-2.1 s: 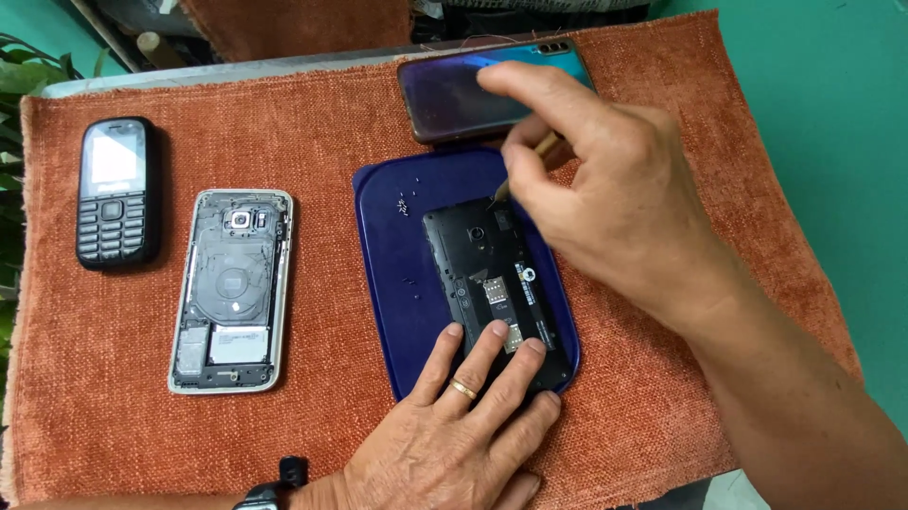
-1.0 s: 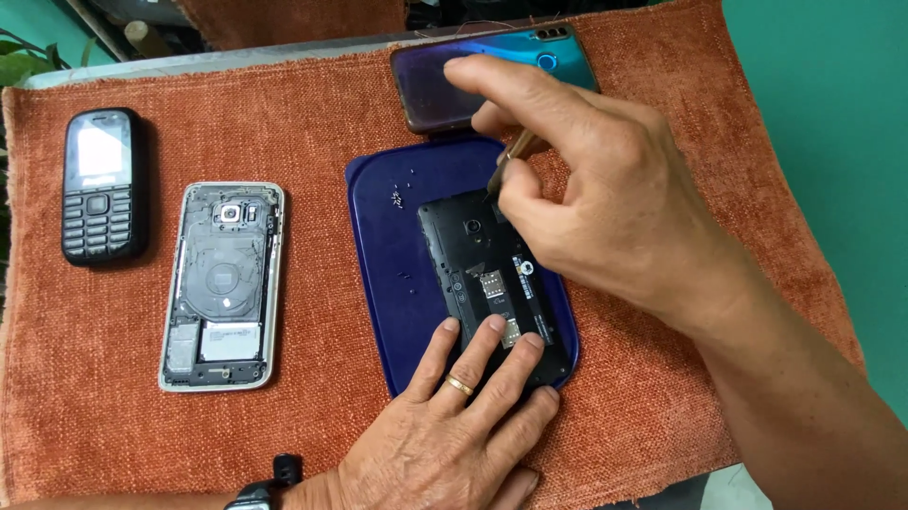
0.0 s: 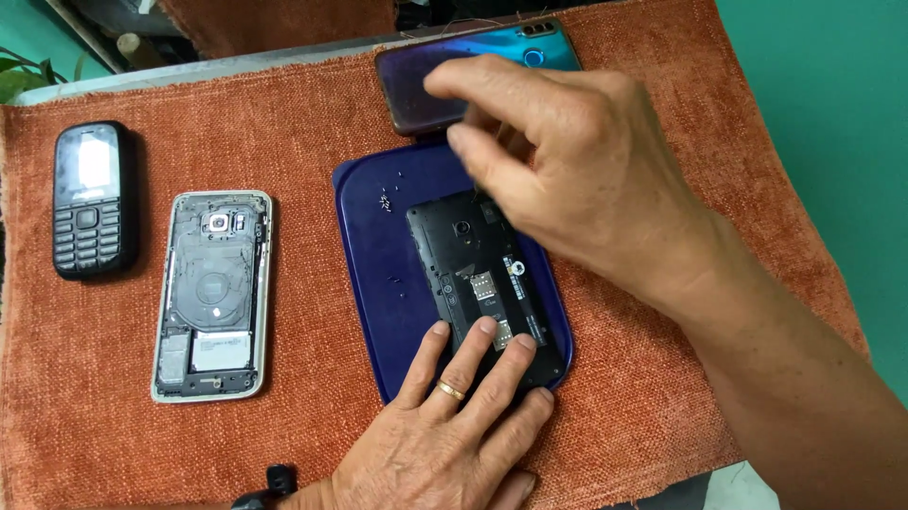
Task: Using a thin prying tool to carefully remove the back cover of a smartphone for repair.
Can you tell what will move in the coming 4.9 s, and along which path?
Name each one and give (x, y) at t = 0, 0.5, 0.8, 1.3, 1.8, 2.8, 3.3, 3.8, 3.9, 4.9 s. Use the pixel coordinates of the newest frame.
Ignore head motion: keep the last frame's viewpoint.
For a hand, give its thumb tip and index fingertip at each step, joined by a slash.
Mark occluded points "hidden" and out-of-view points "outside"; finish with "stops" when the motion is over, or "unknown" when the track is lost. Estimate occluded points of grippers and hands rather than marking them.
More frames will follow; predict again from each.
thin brass-colored precision screwdriver: (502, 136) (504, 142) (505, 137) (498, 144) (522, 131) (472, 171) (551, 105) (585, 82) (581, 80) (591, 137)
left hand: (537, 475)/(546, 400) (544, 469)/(554, 410) (543, 473)/(553, 409) (544, 472)/(553, 409) (540, 471)/(551, 409) (404, 248)/(378, 205) (382, 246)/(364, 253) (321, 255)/(306, 272) (385, 399)/(396, 401) (540, 418)/(546, 411)
right hand: (463, 119)/(429, 84) (499, 135)/(420, 73) (480, 123)/(430, 73) (495, 153)/(423, 61) (499, 122)/(454, 49) (436, 156)/(429, 78) (528, 54)/(546, 48) (564, 87)/(574, 81) (574, 84)/(583, 87) (530, 114)/(566, 49)

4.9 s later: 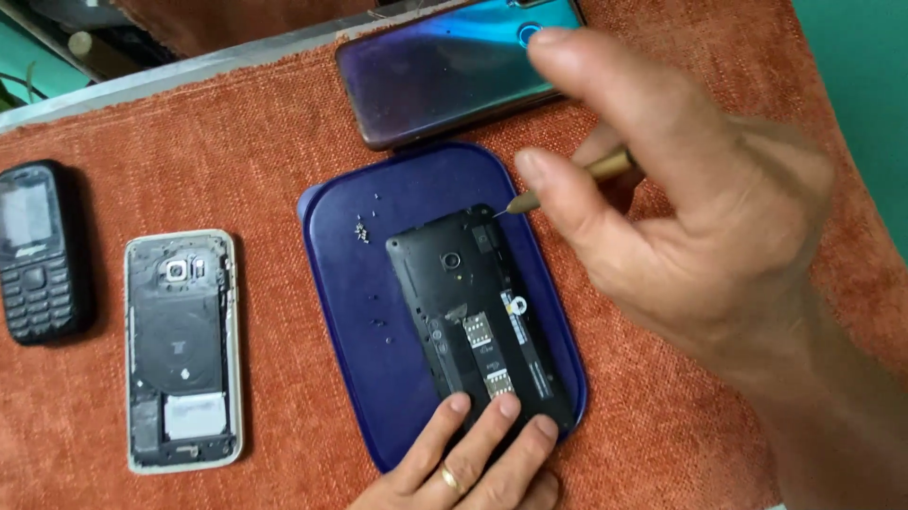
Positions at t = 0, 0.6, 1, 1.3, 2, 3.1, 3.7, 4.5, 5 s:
thin brass-colored precision screwdriver: (599, 170) (630, 202) (594, 238) (588, 243) (521, 277) hidden (532, 249) (539, 250) hidden
left hand: (547, 476)/(554, 467) (553, 472)/(562, 448) (557, 482)/(565, 458) (556, 481)/(565, 460) (558, 484)/(569, 458) (545, 492)/(562, 468) outside/(558, 474) outside/(545, 476) outside/(610, 436)
right hand: (520, 135)/(560, 58) (515, 144)/(522, 116) (525, 145)/(506, 166) (516, 150)/(504, 173) (564, 218)/(469, 219) (501, 216)/(441, 206) (478, 217)/(474, 212) (485, 195)/(419, 190) (505, 219)/(453, 231)

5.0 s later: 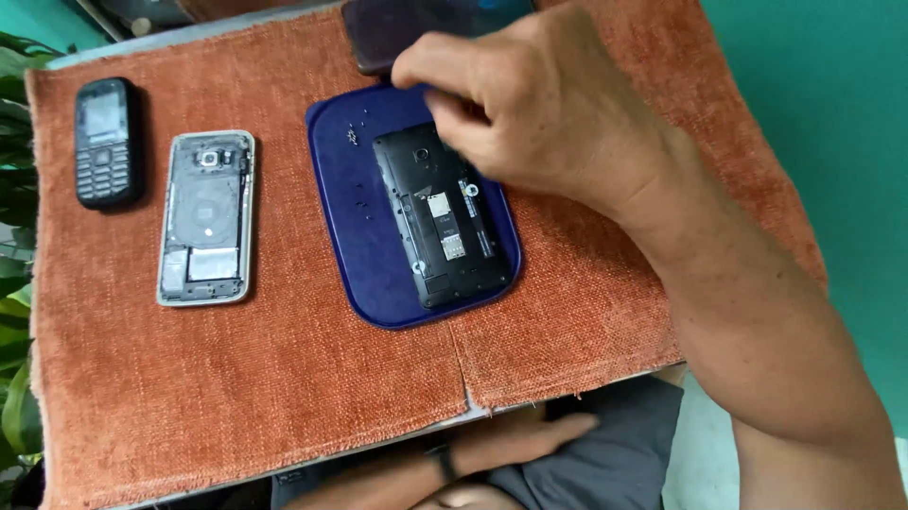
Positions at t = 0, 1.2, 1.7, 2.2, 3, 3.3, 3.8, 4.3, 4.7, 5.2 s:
thin brass-colored precision screwdriver: hidden hidden hidden hidden (492, 126) (479, 117) (490, 111) (487, 109) (468, 143) (494, 120)
left hand: (595, 418)/(569, 362) (592, 494)/(611, 444) (482, 415)/(504, 358) (470, 388)/(498, 354) (470, 386)/(494, 355) (467, 384)/(496, 352) (463, 376)/(492, 348) (479, 381)/(496, 344) (480, 380)/(497, 348) (471, 383)/(497, 352)
right hand: (449, 81)/(412, 82) (478, 99)/(398, 80) (470, 100)/(397, 80) (460, 82)/(417, 86) (462, 86)/(427, 94) (462, 101)/(421, 91) (461, 97)/(449, 83) (472, 108)/(426, 71) (473, 85)/(440, 93) (444, 101)/(441, 85)

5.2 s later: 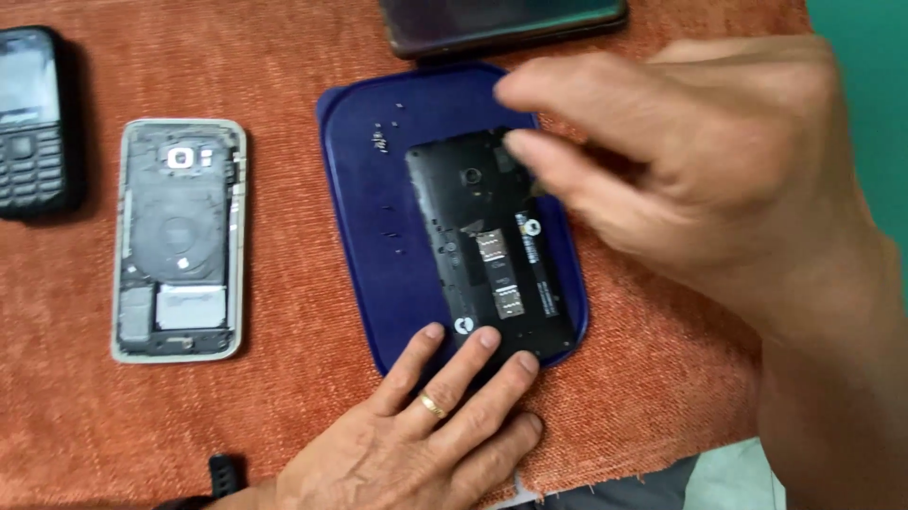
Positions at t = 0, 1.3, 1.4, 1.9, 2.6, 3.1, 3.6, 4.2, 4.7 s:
thin brass-colored precision screwdriver: (585, 156) hidden hidden hidden hidden (559, 188) (562, 186) hidden hidden
left hand: (503, 465)/(536, 427) (510, 463)/(535, 422) (511, 462)/(536, 421) (527, 458)/(537, 423) (517, 446)/(538, 421) (516, 444)/(542, 423) (514, 444)/(545, 421) (529, 446)/(540, 422) (503, 438)/(507, 423)
right hand: (513, 117)/(515, 97) (533, 101)/(524, 105) (527, 104)/(526, 108) (593, 148)/(484, 120) (514, 131)/(508, 104) (553, 104)/(521, 109) (615, 119)/(516, 115) (576, 155)/(500, 123) (386, 182)/(328, 185)

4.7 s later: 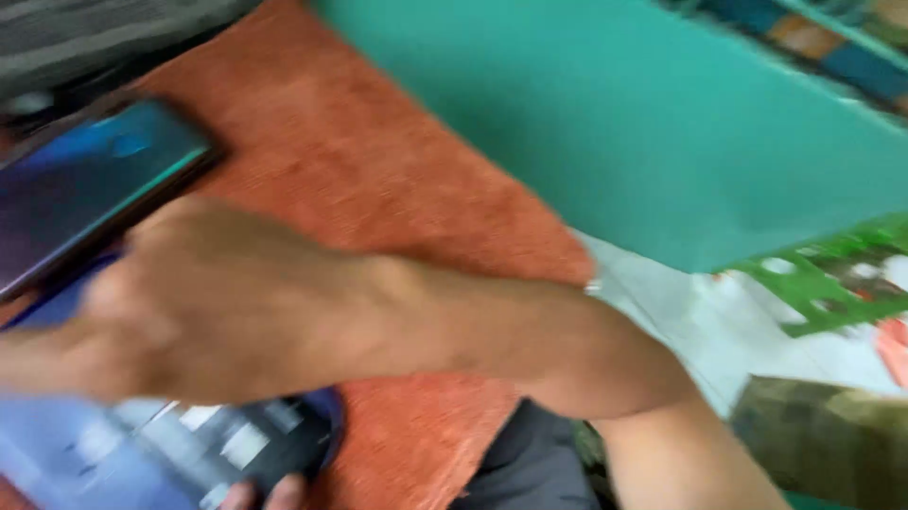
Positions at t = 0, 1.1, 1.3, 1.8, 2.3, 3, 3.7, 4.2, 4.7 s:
thin brass-colored precision screwdriver: hidden (277, 270) (276, 271) (274, 275) (275, 273) (276, 271) (275, 272) (316, 220) (306, 225)
left hand: (379, 490)/(380, 474) (401, 502)/(407, 460) (404, 500)/(410, 455) (400, 498)/(407, 458) (395, 502)/(410, 457) (391, 507)/(415, 456) outside/(410, 459) outside/(405, 458) outside/(407, 459)
right hand: (114, 321)/(24, 357) (279, 201)/(186, 210) (263, 233)/(170, 249) (280, 232)/(189, 237) (259, 225)/(180, 236) (282, 208)/(194, 220) (267, 237)/(191, 235) (253, 198)/(244, 185) (255, 209)/(226, 210)

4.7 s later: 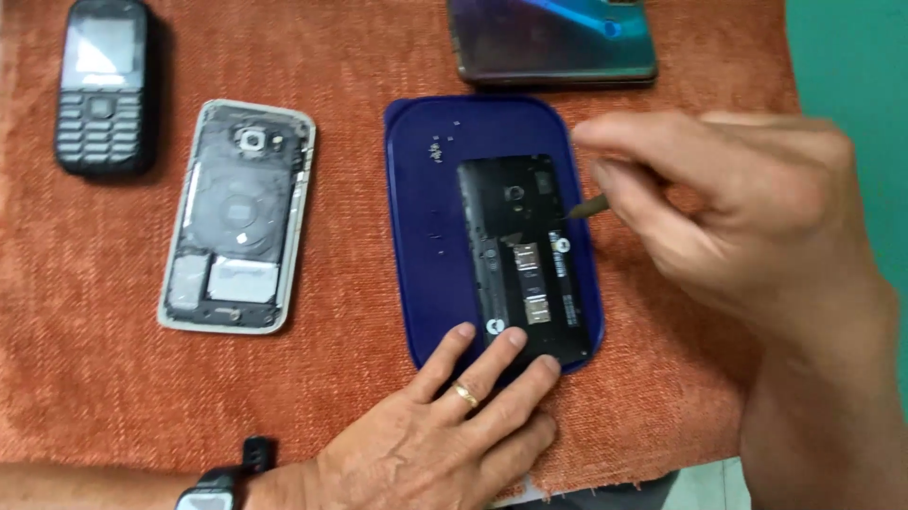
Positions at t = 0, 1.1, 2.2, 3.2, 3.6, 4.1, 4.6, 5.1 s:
thin brass-colored precision screwdriver: (645, 184) (613, 212) hidden (602, 215) stops
right hand: (594, 150)/(584, 140) (602, 132)/(600, 137) (622, 142)/(600, 151) (597, 172)/(573, 142) (634, 181)/(571, 148) (588, 156)/(595, 137) (606, 180)/(577, 145) (597, 154)/(586, 130)

